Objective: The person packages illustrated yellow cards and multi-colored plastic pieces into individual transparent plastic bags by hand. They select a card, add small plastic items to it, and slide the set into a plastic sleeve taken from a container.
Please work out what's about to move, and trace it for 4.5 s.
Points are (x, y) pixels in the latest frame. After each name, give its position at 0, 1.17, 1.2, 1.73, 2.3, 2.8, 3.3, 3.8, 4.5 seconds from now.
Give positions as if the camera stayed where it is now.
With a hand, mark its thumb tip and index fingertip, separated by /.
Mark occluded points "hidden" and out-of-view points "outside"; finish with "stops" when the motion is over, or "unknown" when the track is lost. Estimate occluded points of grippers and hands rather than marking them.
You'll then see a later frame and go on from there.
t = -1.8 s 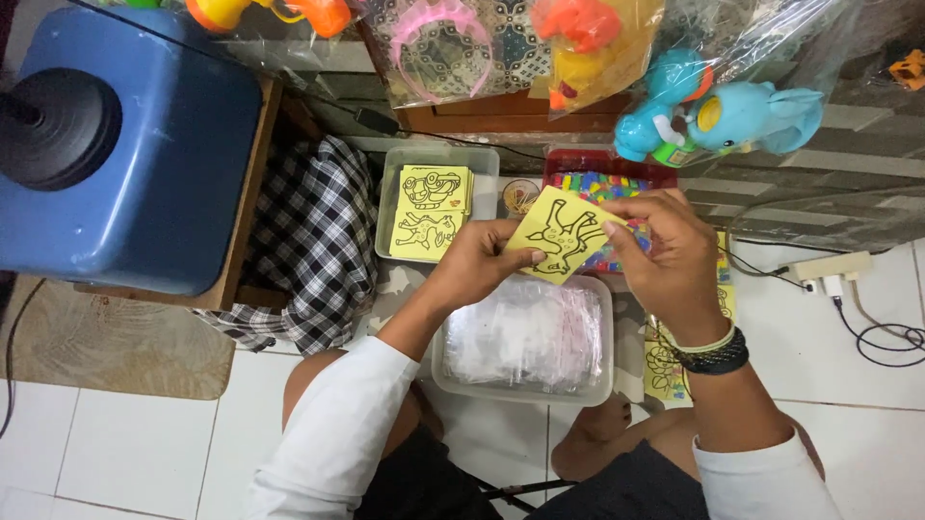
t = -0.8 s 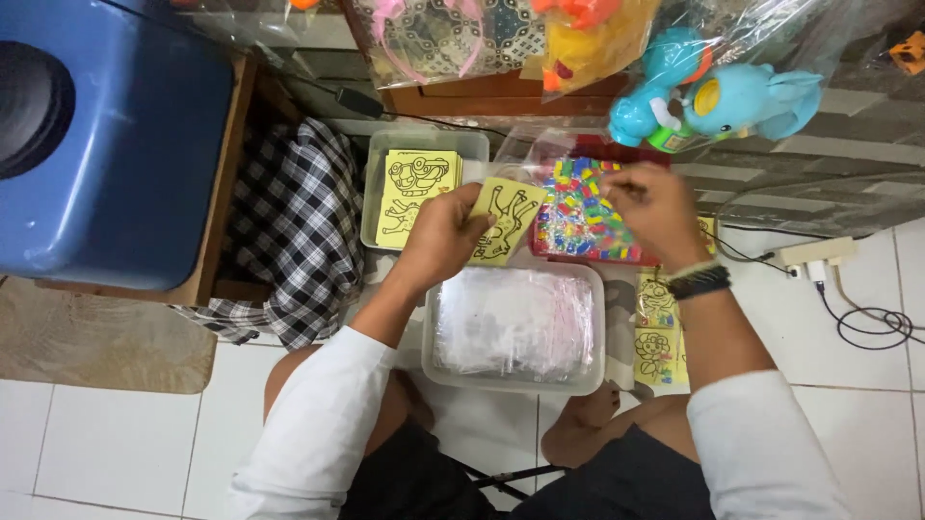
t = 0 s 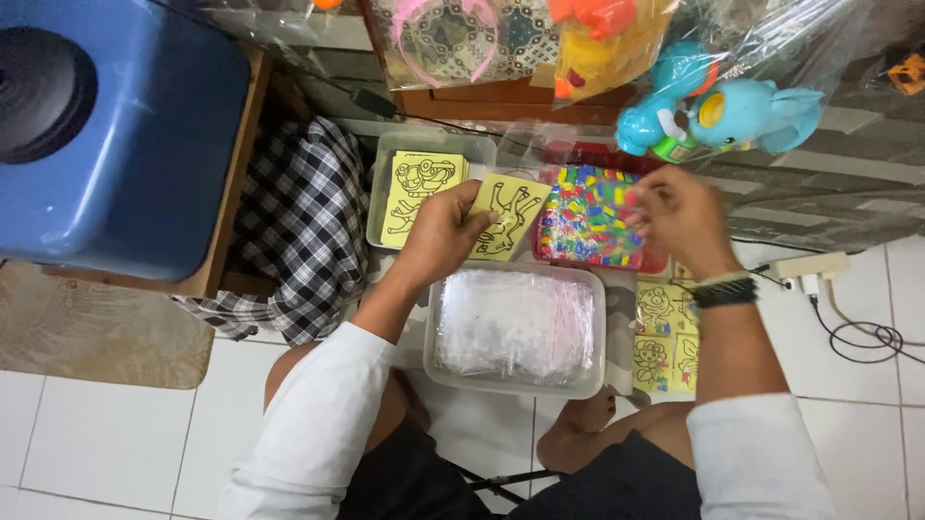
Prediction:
yellow card with deer drawing: (504, 217) (547, 235) (545, 234) (554, 231) (464, 173) (448, 170) (499, 188) (553, 217) (551, 223)
clear plastic bag: (510, 199) (560, 216) (558, 215) (561, 208) (462, 150) (449, 143) (507, 165) (562, 201) (556, 200)
strip of multi-colored plastic pieces: (632, 221) (573, 230) (571, 231) (571, 251) (487, 189) (464, 188) (503, 206) (557, 232) (564, 245)
thin wooden stick: hidden hidden hidden hidden hidden hidden (625, 154) (582, 188) hidden
left hand: (491, 220)/(498, 209) (535, 241)/(541, 228) (535, 241)/(541, 229) (538, 239)/(549, 220) (461, 178)/(458, 153) (439, 181)/(435, 151) (479, 200)/(484, 181) (534, 227)/(539, 211) (532, 231)/(541, 214)
right hand: (639, 189)/(634, 186) (593, 212)/(582, 207) (589, 213)/(579, 206) (606, 209)/(604, 174) (536, 196)/(539, 183) (535, 174)/(545, 171) (639, 153)/(673, 129) (601, 182)/(605, 172) (601, 210)/(603, 144)

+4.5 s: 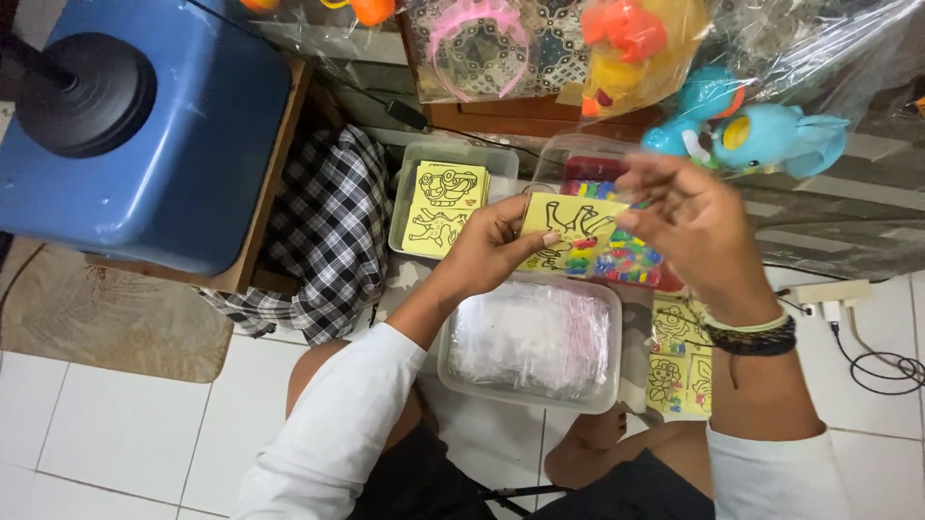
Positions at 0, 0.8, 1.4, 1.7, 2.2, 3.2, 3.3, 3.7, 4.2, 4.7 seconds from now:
yellow card with deer drawing: (569, 234) (566, 261) (580, 260) (562, 247) (563, 249) (564, 254) (562, 252) (559, 249) (557, 251) (562, 245)
clear plastic bag: (575, 211) (579, 236) (595, 236) (571, 221) (570, 227) (570, 236) (567, 236) (560, 245) stops
strip of multi-colored plastic pieces: (581, 256) (578, 276) (591, 275) (576, 263) (576, 263) (575, 269) (571, 266) (565, 261) (571, 262) (572, 268)
left hand: (550, 240)/(560, 224) (550, 214)/(561, 185) (566, 244)/(583, 224) (551, 230)/(565, 206) (550, 234)/(565, 212) (546, 235)/(560, 213) (541, 233)/(557, 213) (540, 233)/(552, 221) (538, 234)/(536, 225) (533, 234)/(535, 223)
right hand: (620, 223)/(624, 158) (621, 226)/(600, 236) (632, 220)/(615, 218) (610, 235)/(634, 183) (599, 239)/(604, 215) (598, 240)/(601, 224) (595, 243)/(596, 227) (595, 245)/(598, 225) (590, 246)/(593, 239) (599, 242)/(609, 212)

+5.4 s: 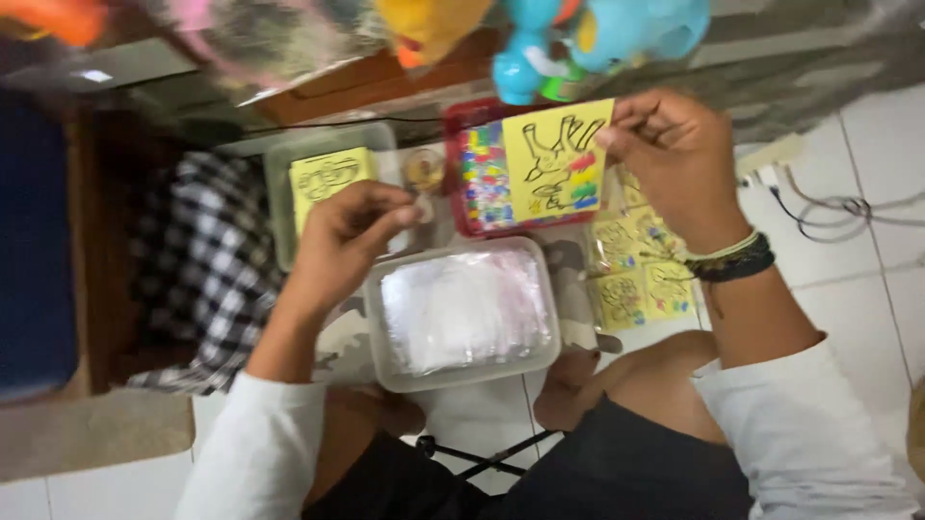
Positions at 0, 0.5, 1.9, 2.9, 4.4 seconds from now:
yellow card with deer drawing: (558, 162) (639, 190) hidden hidden hidden
clear plastic bag: (558, 162) (639, 190) hidden hidden hidden
strip of multi-colored plastic pieces: (584, 181) (651, 205) hidden hidden hidden
clear plastic bag: hidden hidden hidden (445, 285) (398, 219)
left hand: (408, 215)/(411, 204) (371, 227)/(371, 215) (394, 251)/(392, 230) (437, 287)/(442, 268) (320, 199)/(317, 193)
right hand: (606, 140)/(610, 122) (668, 186)/(672, 175) (574, 174)/(568, 155) (454, 280)/(452, 279) (431, 207)/(428, 202)

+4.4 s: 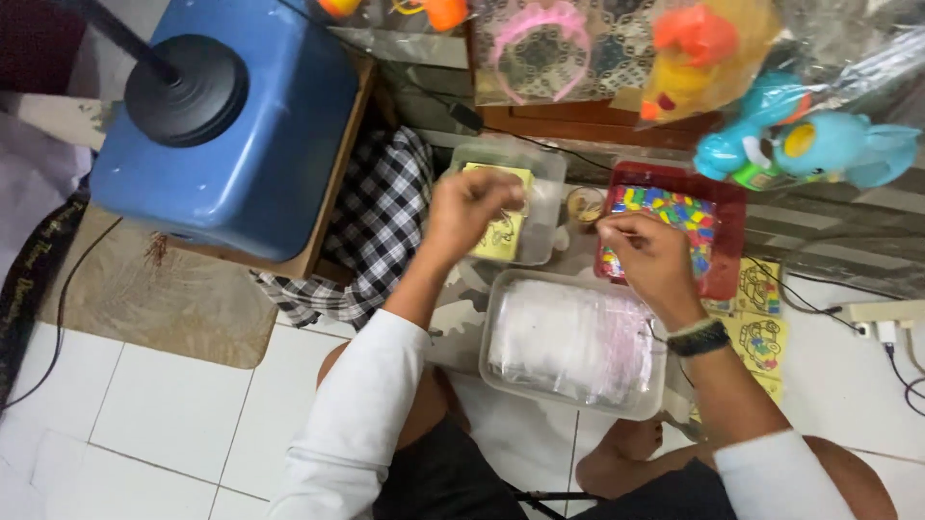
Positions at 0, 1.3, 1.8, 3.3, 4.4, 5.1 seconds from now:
yellow card with car drawing: (499, 182) (606, 253) (699, 186) (581, 280) (564, 238) (586, 233)
clear plastic bag: (567, 231) (509, 169) (594, 256) (607, 263) (587, 216) (608, 213)
left hand: (522, 192)/(520, 187) (511, 188)/(509, 184) (613, 251)/(613, 242) (622, 262)/(622, 252) (563, 238)/(561, 233) (586, 236)/(586, 228)
right hand: (601, 231)/(600, 227) (633, 252)/(637, 243) (748, 220)/(811, 174) (628, 270)/(633, 255) (652, 265)/(647, 258) (780, 201)/(787, 180)

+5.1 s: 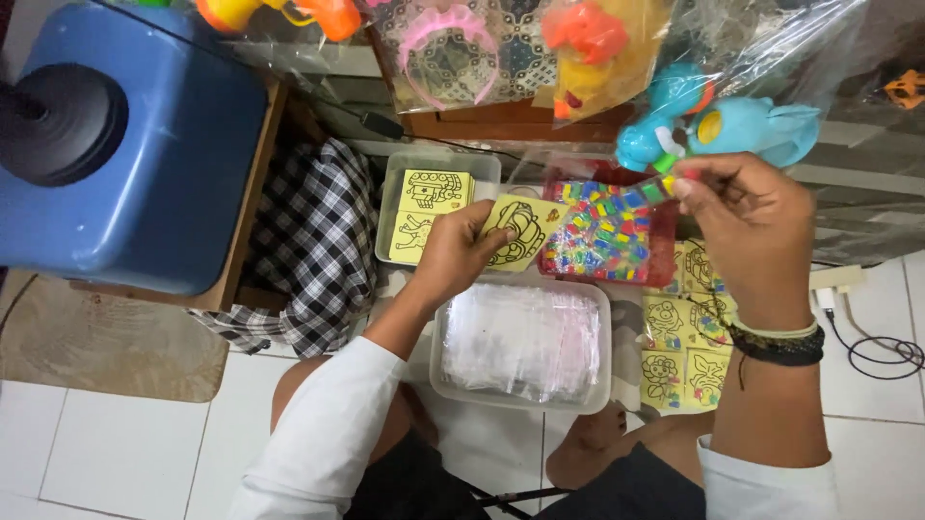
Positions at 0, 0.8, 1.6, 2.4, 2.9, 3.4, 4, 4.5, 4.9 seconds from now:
yellow card with car drawing: (520, 231) (540, 245) (458, 201) (459, 200) (459, 200) (525, 225) (541, 233) (509, 228) (540, 253)
clear plastic bag: (529, 212) (551, 230) (465, 175) (464, 173) (464, 172) (539, 206) (551, 216) (518, 207) (550, 236)
strip of multi-colored plastic pieces: (646, 192) (572, 228) (466, 223) (465, 223) (465, 223) (530, 241) (544, 252) (517, 249) (549, 276)
thin wooden stick: hidden hidden hidden hidden (555, 187) (581, 180) (559, 220) hidden hidden
left hand: (509, 237)/(510, 229) (532, 255)/(521, 255) (455, 211)/(444, 196) (451, 211)/(448, 193) (448, 208)/(446, 190) (508, 235)/(506, 228) (525, 243)/(527, 233) (501, 236)/(495, 235) (530, 267)/(535, 245)
right hand: (679, 190)/(683, 168) (592, 228)/(585, 211) (544, 198)/(551, 193) (528, 183)/(542, 190) (570, 193)/(572, 190) (609, 164)/(622, 167) (566, 217)/(574, 215) (596, 233)/(608, 184) (584, 232)/(580, 225)

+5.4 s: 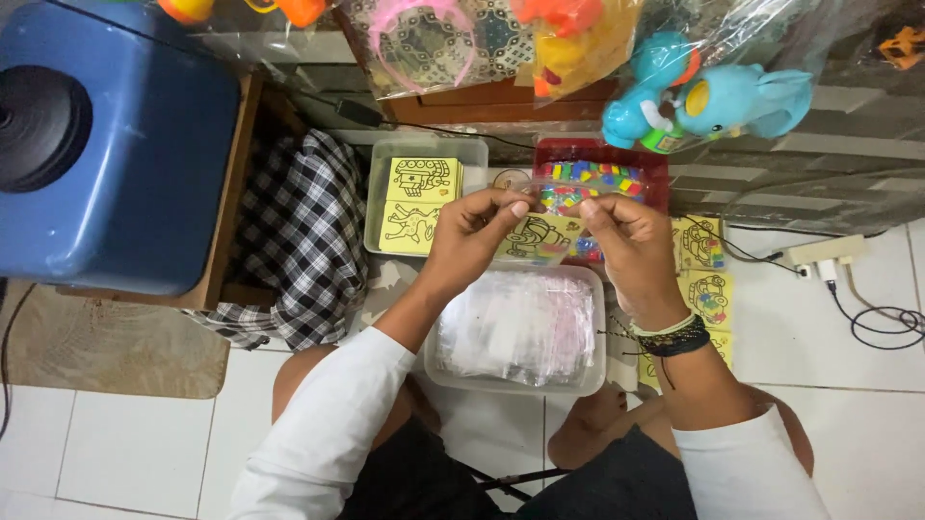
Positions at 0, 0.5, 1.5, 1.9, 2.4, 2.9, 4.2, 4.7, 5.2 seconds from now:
clear plastic bag: (552, 218) (549, 208) (541, 213) (539, 228) (541, 214) (540, 220) (531, 227) (529, 234) (544, 236)
left hand: (529, 206)/(537, 198) (510, 202)/(516, 187) (526, 209)/(525, 184) (528, 213)/(527, 184) (520, 212)/(532, 196) (517, 197)/(541, 191) (512, 221)/(523, 193) (520, 222)/(512, 213) (515, 224)/(506, 228)
right hand: (584, 206)/(571, 215) (593, 200)/(573, 212) (569, 210)/(564, 212) (565, 216)/(564, 216) (569, 221)/(562, 222) (576, 204)/(566, 218) (567, 222)/(569, 203) (569, 219)/(566, 215) (577, 225)/(585, 204)

